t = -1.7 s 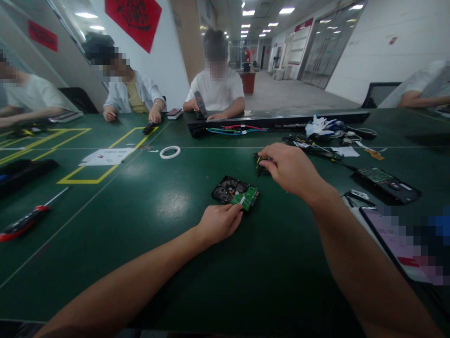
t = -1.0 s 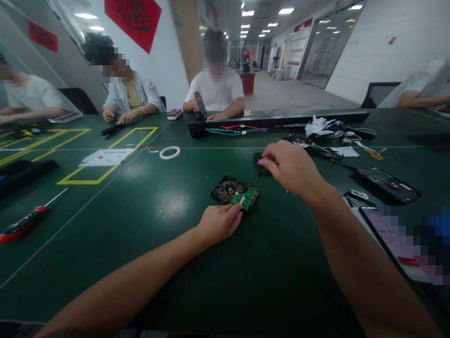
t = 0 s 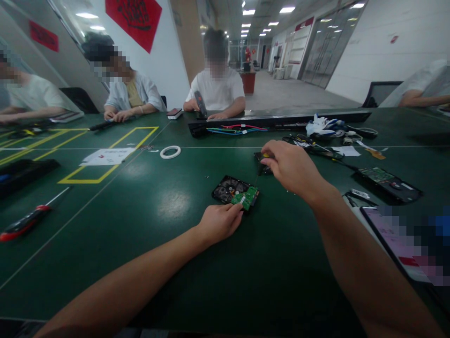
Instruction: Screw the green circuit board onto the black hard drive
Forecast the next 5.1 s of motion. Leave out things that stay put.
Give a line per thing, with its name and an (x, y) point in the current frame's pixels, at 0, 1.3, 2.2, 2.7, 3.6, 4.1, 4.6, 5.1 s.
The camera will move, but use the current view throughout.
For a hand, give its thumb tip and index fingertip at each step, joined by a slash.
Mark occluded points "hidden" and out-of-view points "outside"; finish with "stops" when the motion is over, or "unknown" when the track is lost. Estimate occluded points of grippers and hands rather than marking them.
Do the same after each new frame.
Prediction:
left hand: (241, 214)/(242, 208) (241, 214)/(242, 208) (241, 214)/(242, 208) (241, 213)/(242, 206) (240, 213)/(242, 205) (242, 211)/(238, 209) (242, 209)/(239, 191) (241, 207)/(234, 186)

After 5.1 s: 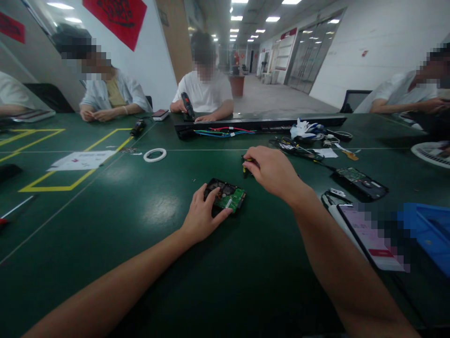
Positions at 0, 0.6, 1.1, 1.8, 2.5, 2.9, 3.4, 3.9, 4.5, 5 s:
left hand: (227, 210)/(220, 189) (224, 196)/(217, 183) (225, 202)/(218, 183) (226, 199)/(218, 183) (228, 201)/(219, 186) (229, 202)/(220, 188) (231, 208)/(223, 191) (240, 222)/(240, 211) (239, 223)/(237, 210) (237, 218)/(236, 207)
right hand: (247, 164)/(245, 163) (246, 157)/(246, 158) (245, 158)/(241, 158) (246, 160)/(240, 160) (244, 165)/(248, 166) (251, 164)/(245, 164) (258, 166)/(247, 166) (254, 168)/(243, 168) (251, 168)/(244, 166) (253, 164)/(245, 162)

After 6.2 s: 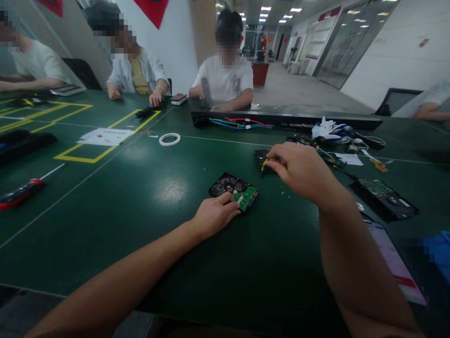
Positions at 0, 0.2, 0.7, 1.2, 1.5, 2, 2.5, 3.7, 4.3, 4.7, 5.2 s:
left hand: (238, 211)/(238, 206) (238, 211)/(238, 206) (238, 211)/(238, 205) (239, 211)/(237, 205) (239, 211)/(238, 206) (238, 211)/(237, 205) (238, 211)/(238, 205) (236, 205)/(240, 197) stops
right hand: (270, 161)/(268, 161) (271, 162)/(269, 161) (269, 163)/(266, 161) (266, 164)/(268, 163) (266, 160)/(267, 164) (264, 171)/(262, 169) (262, 171)/(258, 167) (252, 162)/(253, 157) (260, 151)/(254, 156) (264, 150)/(258, 155) (263, 150)/(258, 154)

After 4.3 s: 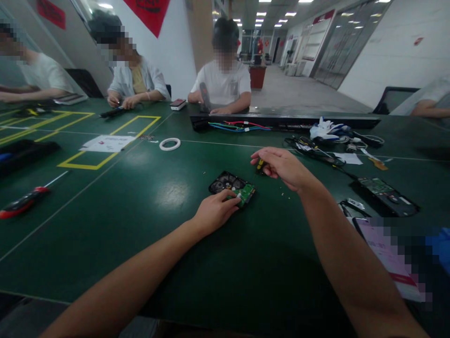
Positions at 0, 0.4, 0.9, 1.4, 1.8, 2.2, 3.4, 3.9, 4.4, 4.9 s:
right hand: (258, 153)/(252, 158) (262, 153)/(256, 157) (262, 152)/(256, 156) (261, 153)/(257, 155) (261, 152)/(256, 154) (265, 149)/(260, 153) (263, 152)/(259, 154) (262, 154)/(258, 156) (263, 150)/(257, 153) (261, 154)/(256, 149)

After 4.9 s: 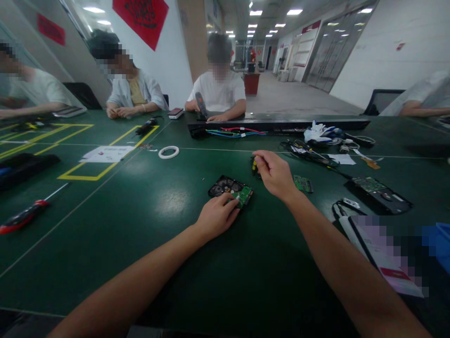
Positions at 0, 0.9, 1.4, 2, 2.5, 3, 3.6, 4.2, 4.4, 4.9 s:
left hand: (238, 209)/(239, 201) (235, 188)/(237, 178) (238, 193)/(237, 178) (237, 198)/(235, 180) (238, 198)/(235, 180) (237, 198)/(235, 180) (238, 198)/(235, 180) (238, 198)/(235, 180) (236, 199)/(232, 182) (251, 164)/(254, 150)
right hand: (256, 160)/(251, 155) (252, 176)/(254, 155) (252, 175)/(257, 155) (251, 170)/(261, 150) (252, 171)/(260, 150) (253, 169)/(262, 150) (253, 169)/(262, 150) (251, 171)/(260, 151) (248, 171)/(258, 150) (245, 170)/(255, 148)

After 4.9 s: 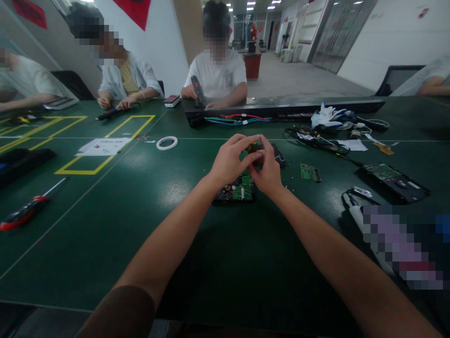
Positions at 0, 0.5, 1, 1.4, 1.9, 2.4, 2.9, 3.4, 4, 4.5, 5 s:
yellow and black screwdriver: (253, 148) (247, 149) (248, 150) (248, 151) (246, 147) (246, 148) stops
left hand: (256, 153)/(260, 136) (248, 148)/(252, 135) (244, 148)/(252, 139) (252, 151)/(254, 140) (250, 151)/(253, 138) (249, 150)/(252, 137) (244, 149)/(249, 137) (244, 144)/(244, 135) (243, 145)/(249, 136) (247, 147)/(248, 139) (248, 146)/(248, 138)
right hand: (249, 160)/(261, 134) (259, 167)/(260, 158) (243, 204)/(240, 192) (257, 196)/(246, 191) (245, 209)/(248, 188) (256, 189)/(253, 187) (259, 186)/(255, 185) (259, 186)/(255, 184) (259, 186)/(255, 185) (259, 186)/(255, 185) (260, 186)/(256, 179)

